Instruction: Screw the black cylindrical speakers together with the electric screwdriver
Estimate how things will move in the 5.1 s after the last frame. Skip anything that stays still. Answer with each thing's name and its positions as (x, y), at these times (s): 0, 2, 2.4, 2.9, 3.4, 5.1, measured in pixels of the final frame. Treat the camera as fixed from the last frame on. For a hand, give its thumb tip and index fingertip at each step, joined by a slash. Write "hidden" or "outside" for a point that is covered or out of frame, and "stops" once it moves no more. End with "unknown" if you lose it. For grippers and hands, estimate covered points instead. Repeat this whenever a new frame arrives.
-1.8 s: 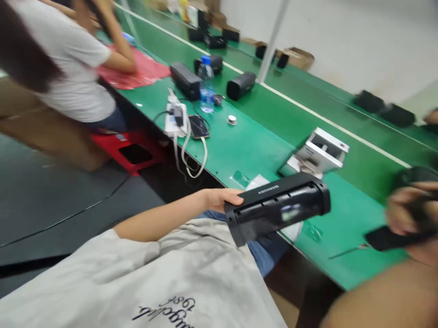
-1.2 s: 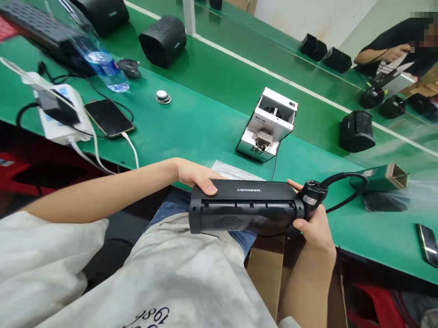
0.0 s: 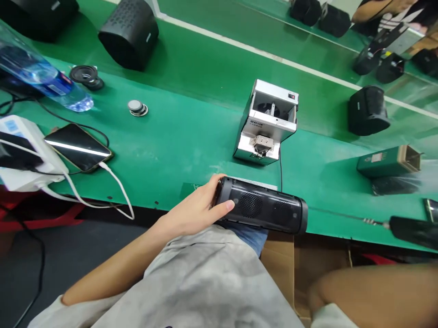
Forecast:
black cylindrical speaker: (261, 206) (248, 207) (246, 205) (247, 209) (247, 205) (253, 206)
left hand: (234, 201)/(229, 180) (229, 227)/(229, 177) stops

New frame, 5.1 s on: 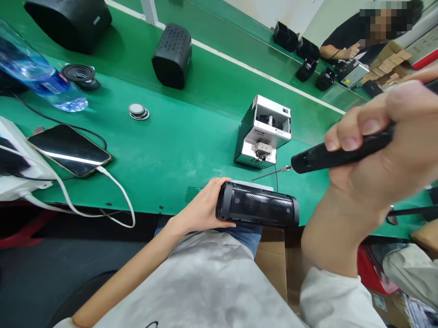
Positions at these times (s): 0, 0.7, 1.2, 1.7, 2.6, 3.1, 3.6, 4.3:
black cylindrical speaker: (257, 205) (263, 212) (242, 196) (258, 207) stops
black electric screwdriver: (373, 144) hidden hidden (408, 143) (424, 116) (431, 169) (382, 166) (413, 159)
left hand: (236, 226)/(233, 182) (237, 237)/(234, 186) (234, 233)/(235, 185) (236, 226)/(234, 182) stops

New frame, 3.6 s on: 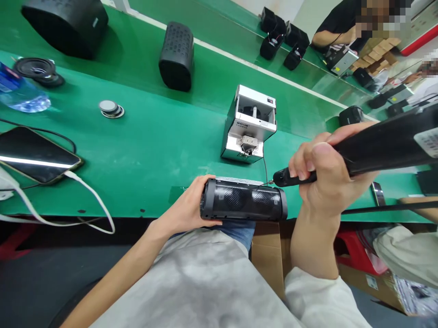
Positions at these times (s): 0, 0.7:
black electric screwdriver: (359, 153) (392, 143)
right hand: (308, 144)/(333, 145) outside

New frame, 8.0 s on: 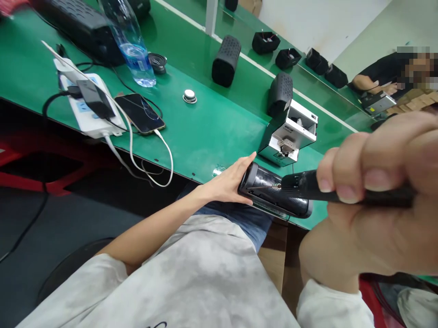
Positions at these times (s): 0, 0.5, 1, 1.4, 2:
black cylindrical speaker: (275, 192) (263, 186) (268, 191) (276, 191) (277, 189)
black electric screwdriver: hidden hidden (407, 144) outside (414, 98)
left hand: (252, 207)/(256, 154) (255, 206)/(260, 162) (250, 205)/(259, 161) (248, 200)/(259, 157) (250, 200)/(260, 156)

